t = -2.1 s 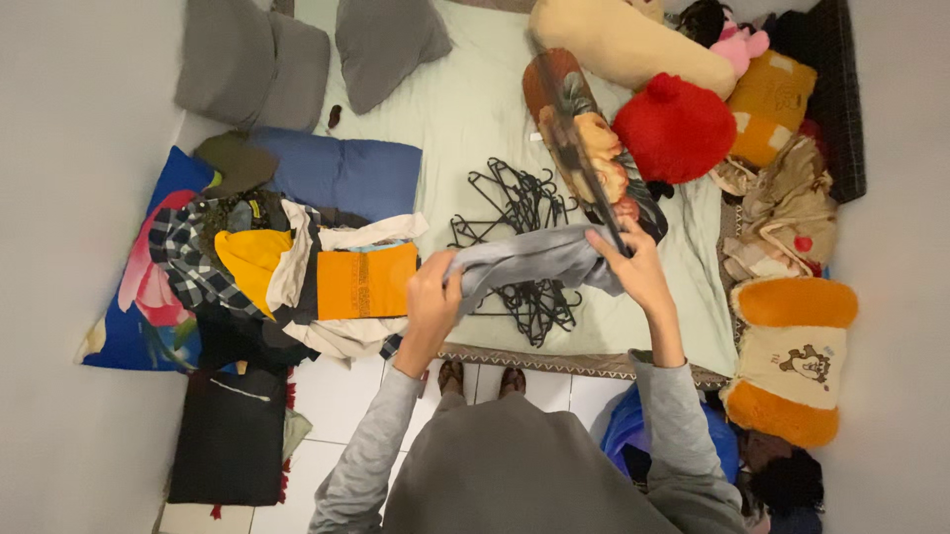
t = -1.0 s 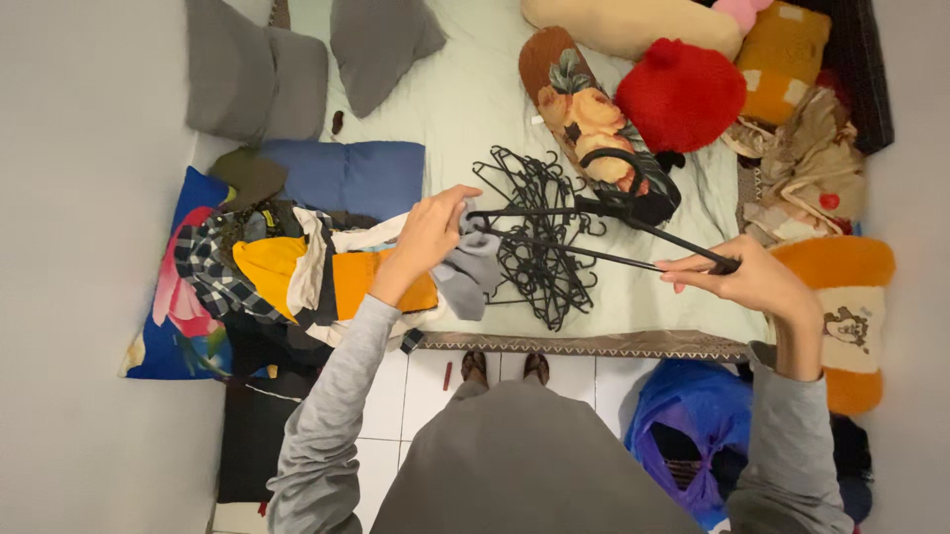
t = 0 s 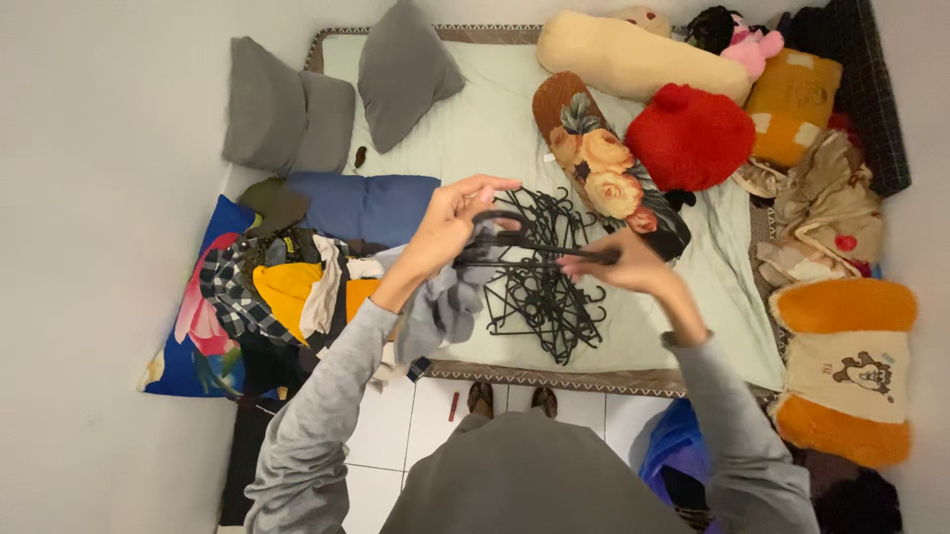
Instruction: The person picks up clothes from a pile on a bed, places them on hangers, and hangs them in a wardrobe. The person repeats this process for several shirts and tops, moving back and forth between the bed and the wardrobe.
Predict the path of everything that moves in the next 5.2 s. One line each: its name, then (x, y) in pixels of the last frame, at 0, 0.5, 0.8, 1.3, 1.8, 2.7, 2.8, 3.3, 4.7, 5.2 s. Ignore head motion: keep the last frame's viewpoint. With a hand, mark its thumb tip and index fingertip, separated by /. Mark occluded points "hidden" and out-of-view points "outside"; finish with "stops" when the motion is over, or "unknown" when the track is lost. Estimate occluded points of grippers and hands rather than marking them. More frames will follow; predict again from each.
grey t-shirt: (445, 297) (462, 294) (475, 291) (478, 287) (471, 256) (469, 281) (487, 276) (524, 242) (524, 272) (518, 259)
black plastic hanger: (527, 249) (529, 238) (520, 190) (498, 182) (456, 216) (472, 199) (479, 191) (536, 172) (523, 170) (507, 161)
left hand: (492, 188)/(517, 189) (510, 231)/(504, 223) (482, 193)/(487, 187) (449, 188)/(459, 184) (415, 223)/(413, 221) (472, 201)/(451, 181) (470, 214)/(449, 178) (420, 177)/(425, 177) (419, 212)/(419, 206) (383, 207)/(383, 199)
right hand: (574, 270)/(565, 264) (572, 244)/(573, 226) (535, 248)/(544, 236) (496, 251)/(496, 241) (572, 172)/(571, 174) (534, 213)/(537, 194) (555, 199)/(555, 183) (595, 195)/(621, 186) (632, 210)/(641, 175) (673, 207)/(677, 192)

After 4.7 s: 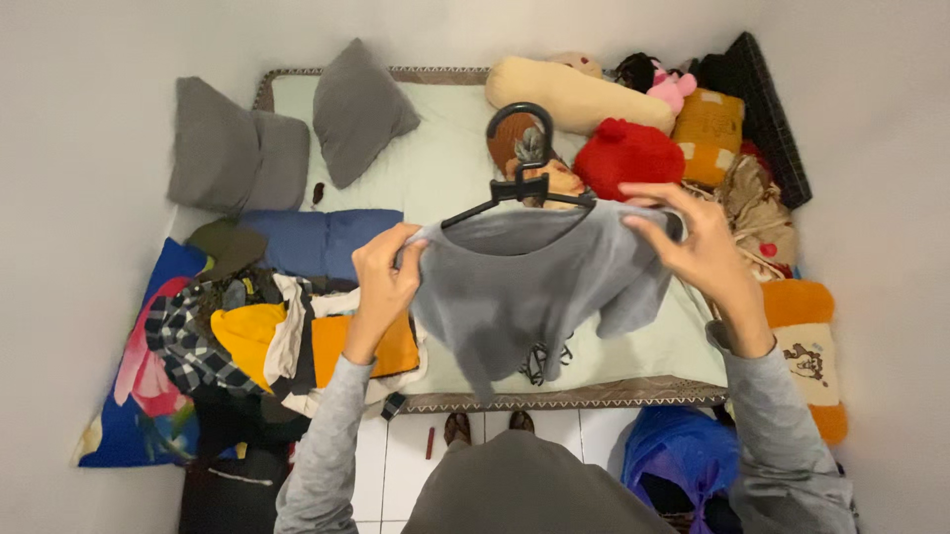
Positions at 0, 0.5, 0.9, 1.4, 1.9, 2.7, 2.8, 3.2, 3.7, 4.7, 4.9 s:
grey t-shirt: (527, 289) (519, 277) (500, 257) (491, 230) (511, 265) (526, 261) (520, 255) (522, 252) (498, 296) (390, 468) outside
black plastic hanger: (520, 194) (503, 188) (477, 149) (473, 192) (494, 186) (548, 148) (541, 152) (514, 154) (494, 232) (322, 447) outside
left hand: (419, 239)/(419, 233) (388, 236)/(388, 228) (395, 196)/(361, 172) (471, 273)/(462, 266) (404, 245)/(403, 242) (374, 211)/(372, 198) (395, 221)/(388, 201) (398, 210)/(395, 204) (382, 282)/(384, 269) outside outside
right hand: (622, 225)/(627, 194) (650, 222)/(651, 209) (578, 217)/(591, 218) (463, 344)/(476, 304) (585, 201)/(589, 184) (657, 181)/(653, 179) (650, 184)/(647, 180) (667, 199)/(669, 162) (597, 260)/(608, 246) (385, 344)/(384, 344) (313, 457)/(310, 455)

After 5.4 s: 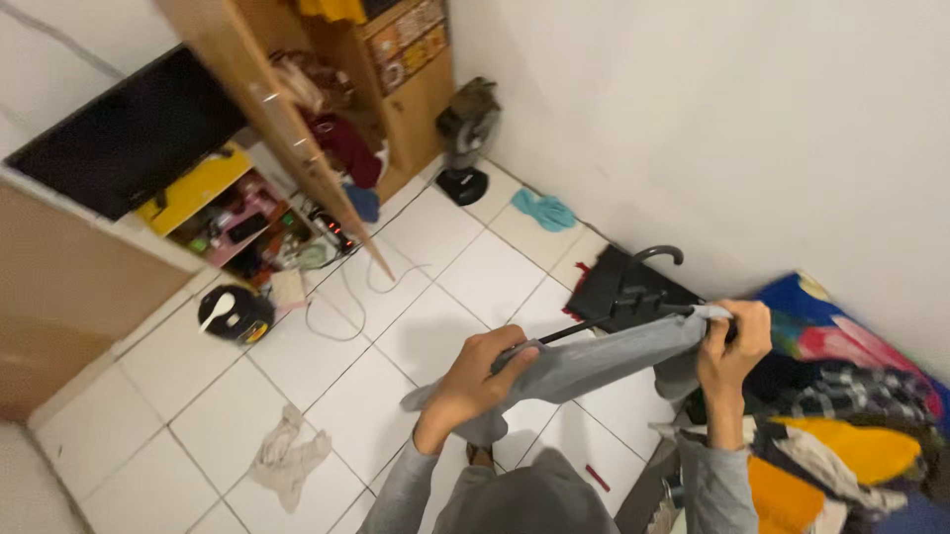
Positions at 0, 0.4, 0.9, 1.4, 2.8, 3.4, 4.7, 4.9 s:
grey t-shirt: (594, 363) (521, 267) (481, 143) (357, 53) outside outside outside hidden
black plastic hanger: (631, 307) (531, 191) (446, 91) outside hidden outside hidden hidden
left hand: (533, 352)/(522, 357) (459, 256)/(451, 263) (455, 163)/(464, 180) (425, 42)/(413, 30) (252, 7)/outside (249, 5)/(253, 2) (438, 139)/(447, 141) (498, 160)/(511, 159)
right hand: (716, 306)/(716, 311) (589, 172)/(587, 175) (499, 47)/(507, 22) (396, 28)/(397, 24) outside outside (526, 170)/(535, 165) (571, 227)/(589, 224)

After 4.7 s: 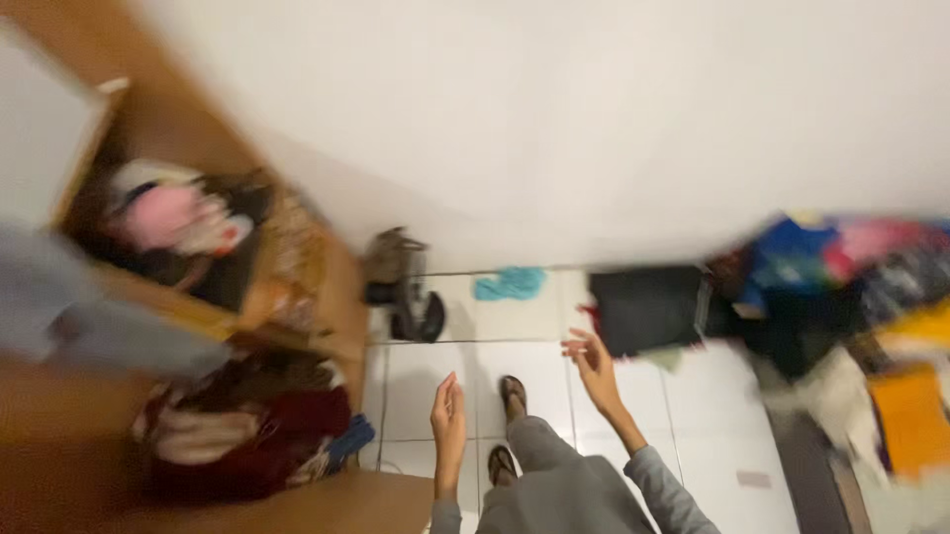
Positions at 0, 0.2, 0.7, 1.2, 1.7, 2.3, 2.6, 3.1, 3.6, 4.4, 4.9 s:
left hand: (456, 386)/(456, 371) (568, 384)/(565, 359) (908, 511)/(907, 500) outside outside (937, 529)/(930, 532) (939, 524)/(927, 523) (936, 532)/(927, 533) (915, 508)/(905, 509) (888, 387)/(876, 381) (895, 438)/(923, 432)
right hand: (574, 347)/(571, 330) (711, 405)/(717, 383) outside outside outside outside outside outside outside outside outside

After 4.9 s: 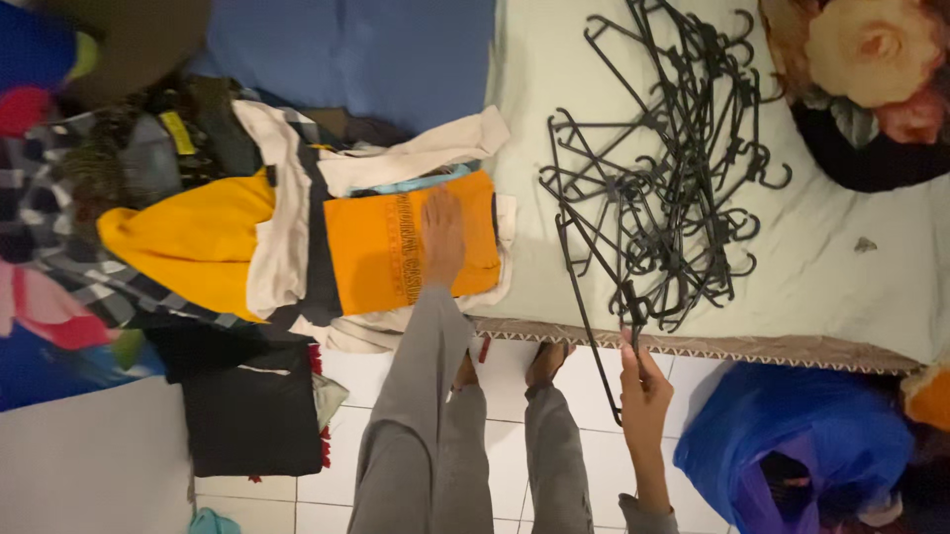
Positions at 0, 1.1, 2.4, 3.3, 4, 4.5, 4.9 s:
orange printed t-shirt: (411, 245) (471, 364) hidden hidden outside hidden outside
black plastic hanger: (606, 304) (683, 380) hidden hidden hidden hidden hidden
left hand: (458, 230)/(455, 196) (334, 252)/(347, 262) unknown
right hand: (624, 352)/(625, 332) (725, 489)/(701, 449) unknown

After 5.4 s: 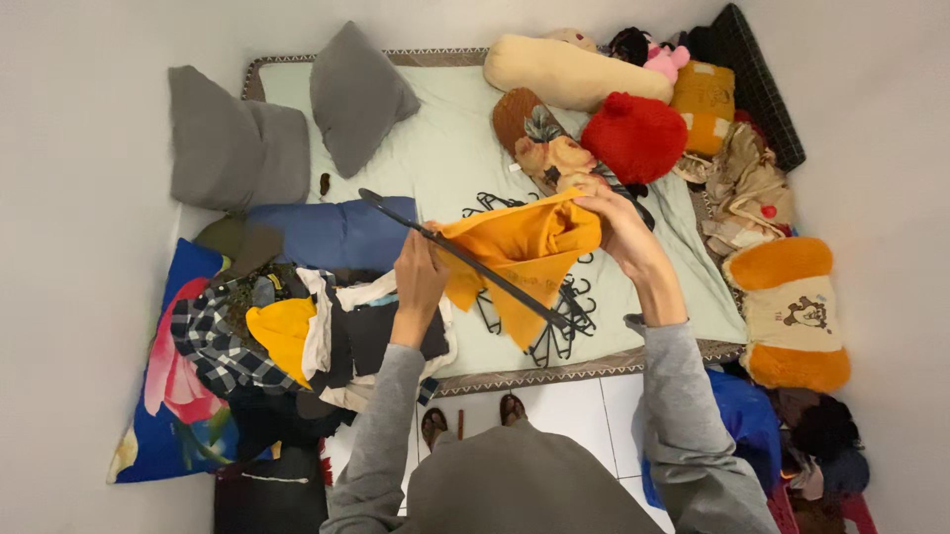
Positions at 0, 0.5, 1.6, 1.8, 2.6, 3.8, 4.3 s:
orange printed t-shirt: (520, 260) (508, 277) (494, 271) (518, 276) (521, 282) (510, 278) (520, 268)
black plastic hanger: (468, 260) (493, 204) (510, 197) (530, 184) (535, 192) (501, 180) (534, 153)
left hand: (432, 241)/(430, 231) (427, 228)/(430, 211) (445, 229)/(439, 212) (417, 228)/(414, 215) (395, 230)/(399, 236) (421, 202)/(417, 197) (404, 202)/(398, 194)
right hand: (579, 203)/(573, 201) (624, 203)/(606, 202) (577, 201)/(583, 198) (599, 190)/(603, 189) (624, 204)/(635, 206) (642, 221)/(641, 208) (636, 171)/(636, 168)

